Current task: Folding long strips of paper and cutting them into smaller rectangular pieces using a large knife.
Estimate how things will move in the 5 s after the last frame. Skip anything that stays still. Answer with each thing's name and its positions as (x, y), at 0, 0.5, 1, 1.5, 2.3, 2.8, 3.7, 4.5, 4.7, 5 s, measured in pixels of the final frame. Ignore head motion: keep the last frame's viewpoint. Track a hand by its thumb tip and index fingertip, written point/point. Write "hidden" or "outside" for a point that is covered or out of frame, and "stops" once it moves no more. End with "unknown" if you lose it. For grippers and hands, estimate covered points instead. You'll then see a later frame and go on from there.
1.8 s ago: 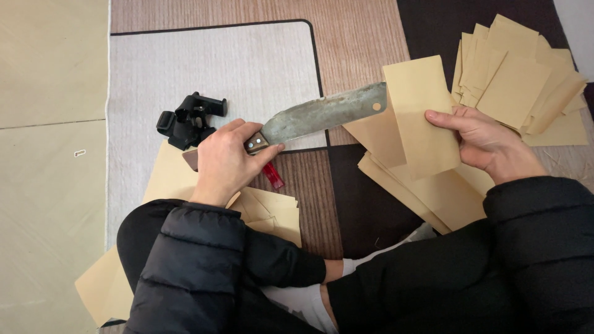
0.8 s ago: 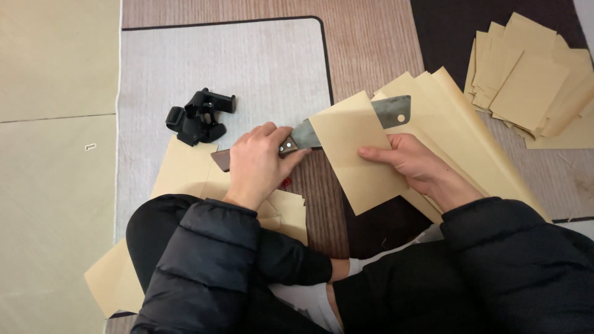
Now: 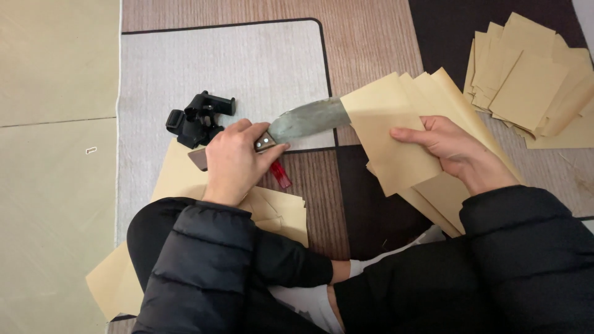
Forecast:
large knife with wooden handle: (292, 125) (313, 134) (293, 129) (305, 133) (305, 134) (253, 116) (272, 107) stops
small folded tan paper: (391, 134) (363, 152) (378, 143) (366, 156) (367, 166) (367, 152) (344, 117) (526, 72) stops
long tan paper strip: (441, 193) (441, 193) (441, 193) (441, 193) (441, 193) (441, 193) (441, 193) (441, 193) (441, 193) (505, 158)
left hand: (282, 150)/(267, 130) (303, 156)/(289, 134) (285, 151)/(271, 131) (295, 154)/(282, 133) (295, 157)/(284, 135) (253, 139)/(239, 132) (318, 139)/(315, 136) (309, 138)/(309, 135) (314, 144)/(312, 141) (313, 147)/(310, 141)
right hand: (398, 135)/(398, 137) (368, 155)/(370, 158) (385, 144)/(385, 146) (371, 158)/(372, 157) (370, 164)/(372, 163) (372, 154)/(374, 156) (363, 144)/(369, 147) (550, 99)/(570, 102) (487, 97)/(494, 93) (410, 142)/(422, 120)

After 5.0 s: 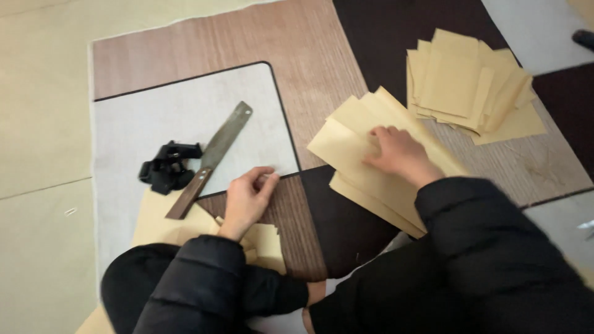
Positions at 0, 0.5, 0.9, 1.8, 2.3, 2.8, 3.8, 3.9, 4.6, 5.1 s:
long tan paper strip: (385, 182) (363, 185) (299, 219) (216, 204) (191, 200) (268, 179) (277, 175) stops
left hand: (273, 179)/(270, 174) (332, 210)/(330, 206) (308, 203)/(303, 196) (66, 164)/(65, 165) (193, 149)/(173, 119) (314, 191)/(316, 165) (329, 197)/(332, 174) stops
right hand: (368, 158)/(376, 137) (376, 137)/(371, 129) (345, 152)/(341, 142) (372, 202)/(380, 196) (352, 175)/(353, 172) (360, 169)/(364, 170) stops

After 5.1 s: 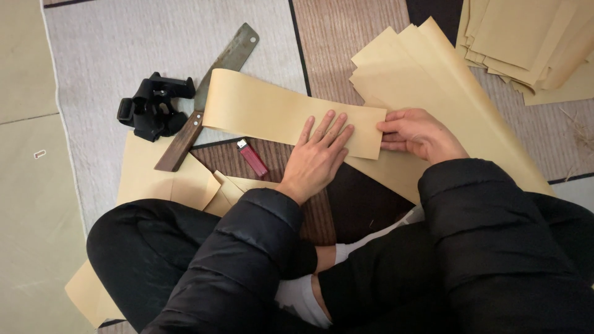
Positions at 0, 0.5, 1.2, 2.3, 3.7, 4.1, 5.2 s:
red lighter: (251, 158) (251, 158) (251, 158) hidden hidden (265, 113) (276, 87)
long tan paper strip: (293, 116) (293, 117) (362, 125) (365, 129) (377, 124) stops
left hand: (346, 150)/(352, 125) (346, 151)/(352, 126) (324, 140)/(318, 108) (286, 134)/(289, 106) (264, 151)/(235, 117) (272, 121)/(267, 113) (270, 98)/(271, 90)
right hand: (376, 125)/(383, 122) (375, 125)/(383, 123) (447, 119)/(441, 119) (455, 124)/(452, 124) (297, 146)/(293, 124) (294, 148)/(292, 126) (288, 151)/(291, 127)

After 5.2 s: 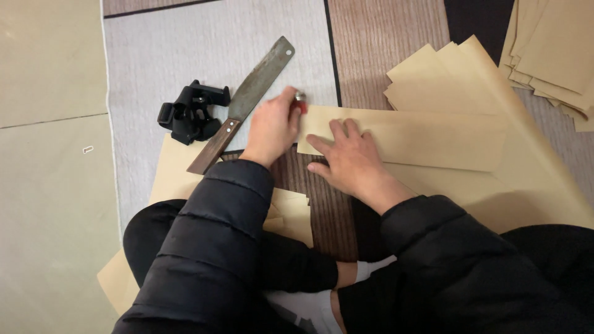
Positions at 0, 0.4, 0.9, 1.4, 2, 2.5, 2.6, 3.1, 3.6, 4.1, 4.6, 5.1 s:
large knife with wooden handle: (243, 104) (243, 104) (243, 104) (243, 104) (243, 104) (244, 110) (246, 109) (239, 114) (267, 116) stops
red lighter: (300, 102) (295, 143) (283, 172) (278, 183) stops
long tan paper strip: (401, 138) (405, 141) (418, 138) (404, 158) (391, 178) (407, 150) (411, 148) (415, 141) (424, 128) (422, 128) stops
left hand: (294, 112)/(295, 104) (292, 150)/(290, 139) (282, 174)/(278, 147) (292, 151)/(280, 126) (300, 151)/(301, 154) (245, 139)/(231, 122) (243, 137)/(232, 116) (244, 140)/(223, 119) (255, 145)/(235, 132) stops
right hand: (309, 165)/(313, 140) (318, 167)/(317, 142) (362, 135)/(367, 101) (361, 137)/(379, 136) (367, 161)/(374, 161) (387, 128)/(396, 129) (390, 127)/(397, 127) (413, 110)/(410, 115) (437, 92)/(436, 102) (433, 96)/(426, 102) stops

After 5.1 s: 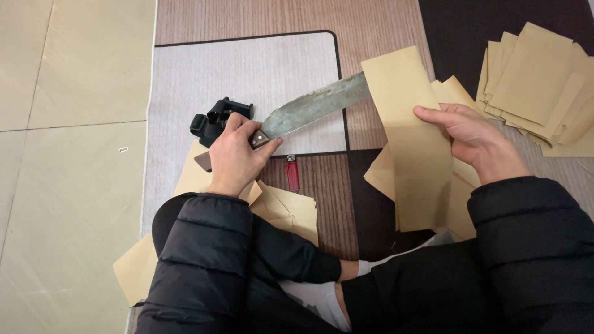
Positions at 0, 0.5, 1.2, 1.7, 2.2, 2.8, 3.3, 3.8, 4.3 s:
large knife with wooden handle: (290, 118) (311, 123) (309, 116) (312, 120) (300, 115) (311, 124) (304, 118) (310, 120) (315, 125)
long tan paper strip: (412, 139) (394, 156) (396, 150) (397, 152) (405, 150) (392, 162) (406, 151) (398, 158) (397, 159)
left hand: (277, 141)/(260, 129) (304, 145)/(288, 131) (302, 138)/(288, 123) (303, 144)/(291, 126) (293, 139)/(281, 120) (307, 143)/(295, 125) (296, 136)/(283, 122) (301, 137)/(289, 122) (306, 144)/(295, 126)
right hand: (422, 111)/(417, 118) (392, 129)/(393, 133) (398, 127)/(398, 129) (397, 129)/(398, 131) (407, 126)/(407, 128) (383, 140)/(385, 142) (404, 130)/(405, 137) (393, 138)/(396, 143) (392, 140)/(395, 143)

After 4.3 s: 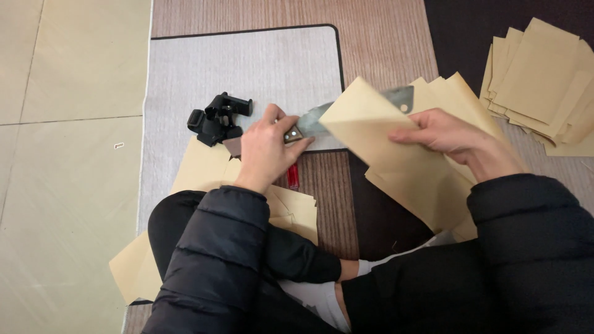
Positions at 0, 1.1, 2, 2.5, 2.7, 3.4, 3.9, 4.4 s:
large knife with wooden handle: (316, 121) (316, 120) (317, 121) (274, 106) (259, 118) (289, 78) stops
long tan paper strip: (398, 156) (396, 162) (398, 168) (403, 159) (399, 152) (393, 149) (307, 126) (287, 122)
left hand: (307, 140)/(295, 121) (307, 142)/(297, 121) (306, 143)/(297, 123) (274, 130)/(257, 118) (265, 134)/(250, 131) (341, 142)/(322, 113) (260, 106)/(266, 108) (224, 101)/(222, 101)
right hand: (393, 136)/(396, 140) (391, 144)/(394, 146) (391, 150)/(394, 151) (400, 142)/(401, 143) (391, 136)/(392, 131) (364, 128)/(359, 113) (343, 160)/(357, 123) (373, 155)/(379, 156)

